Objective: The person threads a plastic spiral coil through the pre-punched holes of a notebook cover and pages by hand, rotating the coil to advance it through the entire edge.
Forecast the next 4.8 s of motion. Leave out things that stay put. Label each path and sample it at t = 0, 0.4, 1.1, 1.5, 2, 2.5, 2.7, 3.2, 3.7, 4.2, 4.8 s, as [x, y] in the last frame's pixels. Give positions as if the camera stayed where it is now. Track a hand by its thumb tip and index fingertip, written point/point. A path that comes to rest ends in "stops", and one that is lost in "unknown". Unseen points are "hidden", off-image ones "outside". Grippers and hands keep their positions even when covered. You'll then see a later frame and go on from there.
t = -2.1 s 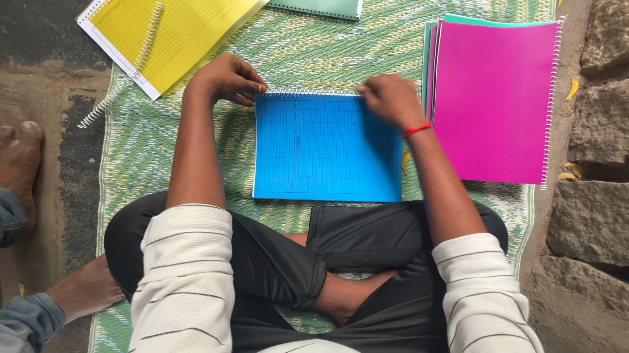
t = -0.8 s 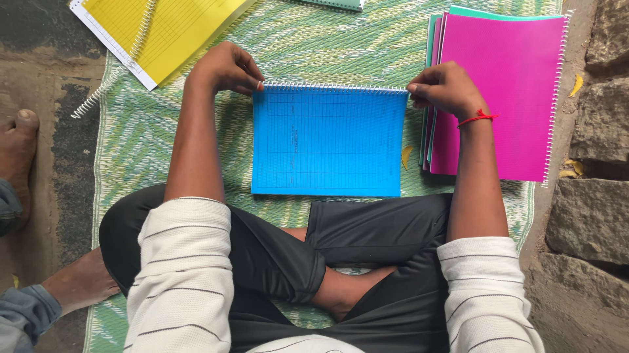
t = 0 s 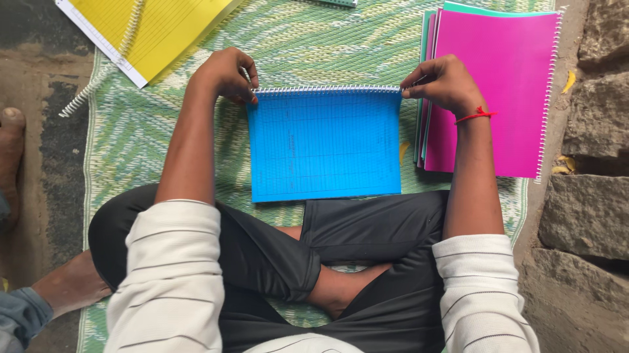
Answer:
left hand: [253, 101]/[252, 86] [254, 96]/[256, 93] [254, 97]/[255, 93] [250, 99]/[257, 90] [250, 102]/[257, 90] [249, 96]/[249, 87] [251, 91]/[256, 81] [251, 87]/[255, 80] [246, 92]/[247, 83] [250, 85]/[230, 90] [244, 81]/[239, 82]
right hand: [406, 92]/[404, 83] [407, 92]/[405, 84] [410, 89]/[407, 81] [407, 89]/[406, 82] [398, 81]/[398, 83] [395, 84]/[390, 84] [396, 81]/[393, 83] [395, 79]/[392, 82] [395, 79]/[391, 78] [395, 67]/[392, 79] [400, 71]/[402, 79]

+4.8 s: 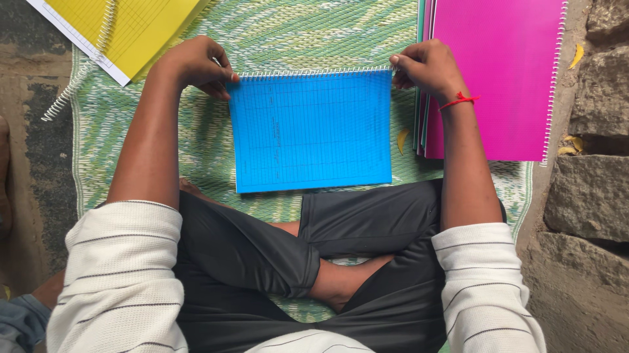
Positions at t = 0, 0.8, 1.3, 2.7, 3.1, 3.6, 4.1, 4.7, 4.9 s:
left hand: [235, 77]/[230, 78] [233, 64]/[232, 64] [228, 69]/[234, 62] [247, 93]/[256, 78] [233, 78]/[243, 72] [229, 74]/[240, 72] [240, 73]/[243, 73] [286, 81]/[295, 82] [285, 86]/[294, 79]
right hand: [394, 59]/[396, 67] [391, 72]/[392, 64] [396, 69]/[399, 62] [349, 80]/[342, 78] [351, 82]/[341, 76] [350, 81]/[341, 75] [345, 83]/[344, 76] [340, 84]/[340, 78] [335, 88]/[334, 70]

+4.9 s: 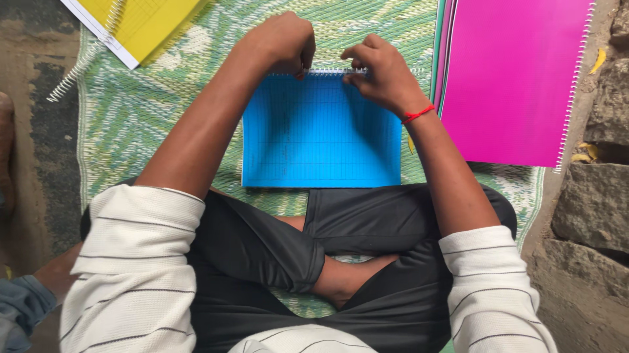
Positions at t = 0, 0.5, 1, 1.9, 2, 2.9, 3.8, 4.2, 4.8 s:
blue notebook: [322, 129] [320, 127] [320, 130] [319, 128] [319, 128] [321, 132] [324, 130] [322, 132] [385, 22]
white spiral coil: [331, 72] [331, 70] [331, 71] [328, 69] [328, 69] [329, 74] [335, 68] [337, 74] outside
left hand: [295, 76]/[304, 68] [294, 68]/[305, 62] [289, 74]/[300, 63] [287, 73]/[297, 58] [285, 74]/[296, 59] [299, 82]/[305, 73] [303, 78]/[310, 72] [304, 77]/[311, 74] outside
right hand: [346, 80]/[346, 61] [343, 77]/[350, 70] [336, 85]/[344, 68] [338, 75]/[339, 68] [339, 76]/[340, 67] [340, 82]/[340, 70] [346, 78]/[356, 67] [379, 92]/[376, 76] [484, 47]/[485, 27]

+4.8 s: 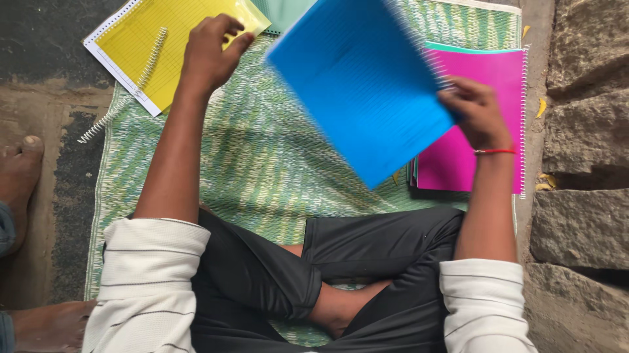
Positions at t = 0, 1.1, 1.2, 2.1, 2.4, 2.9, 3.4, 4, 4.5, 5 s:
blue notebook: [362, 78] [475, 128] stops
white spiral coil: [417, 42] [530, 124] stops
green unbound notebook: [283, 14] [283, 14] [283, 14] outside outside outside [331, 56] [285, 46] [281, 70] [292, 49]
left hand: [249, 36]/[237, 31] [316, 166]/[310, 145] [313, 160]/[306, 140] [331, 188]/[322, 136] [330, 188]/[322, 135] [328, 172]/[320, 137] [268, 68]/[242, 59] [376, 131]/[372, 80] [362, 143]/[323, 85] [254, 64]/[258, 56]
right hand: [443, 96]/[442, 81] [443, 118]/[433, 111] [398, 91]/[392, 85] [327, 16]/[353, 20] [329, 10]/[337, 16] outside [443, 38]/[441, 26] [440, 78]/[445, 57] [410, 101]/[416, 82] [428, 92]/[439, 72]

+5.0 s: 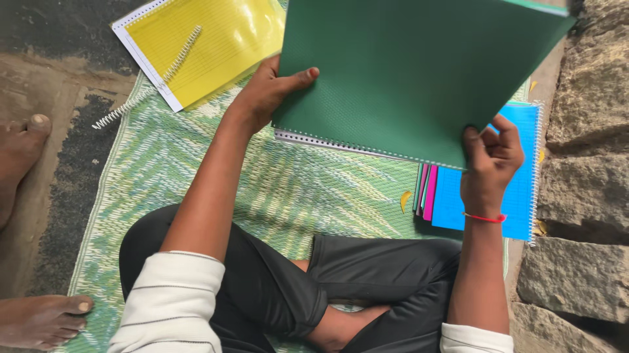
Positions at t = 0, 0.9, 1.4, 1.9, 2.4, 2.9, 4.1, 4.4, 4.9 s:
green unbound notebook: [398, 74] [370, 92] [368, 93] [385, 90] [356, 86] [330, 91] [380, 127] [394, 99] [375, 101]
left hand: [314, 73]/[313, 65] [306, 107]/[306, 95] [299, 121]/[300, 116] [310, 116]/[309, 110] [326, 84]/[309, 71] [320, 75]/[328, 29] [308, 63]/[291, 14] [318, 81]/[324, 62] [321, 94]/[319, 83]
right hand: [470, 128]/[483, 112] [387, 134]/[392, 125] [387, 139]/[393, 129] [389, 139]/[391, 130] [364, 144]/[366, 135] [335, 198]/[328, 192] [445, 132]/[443, 129] [459, 126]/[457, 123] [418, 127]/[423, 114]

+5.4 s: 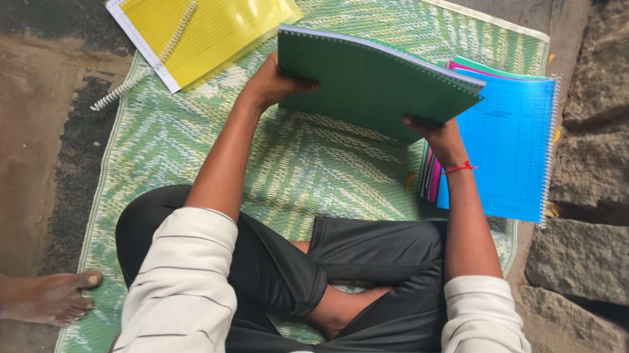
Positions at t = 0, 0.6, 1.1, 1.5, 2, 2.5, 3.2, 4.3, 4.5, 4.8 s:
green unbound notebook: [371, 83] [373, 66] [374, 64] [372, 70] [372, 68] [374, 78] [373, 80] [370, 61] stops
left hand: [316, 88]/[316, 70] [319, 76]/[317, 66] [319, 77]/[320, 71] [316, 81]/[315, 70] [316, 79]/[316, 67] [319, 82]/[321, 71] [319, 86]/[320, 74] [324, 71]/[323, 58] [321, 72]/[322, 59] [315, 73]/[315, 62]
right hand: [405, 121]/[411, 104] [406, 109]/[414, 97] [407, 105]/[414, 95] [403, 110]/[417, 94] [404, 109]/[412, 95] [406, 121]/[412, 109] [408, 126]/[415, 116] [407, 106]/[412, 96] [406, 107]/[412, 96] [407, 114]/[416, 101]

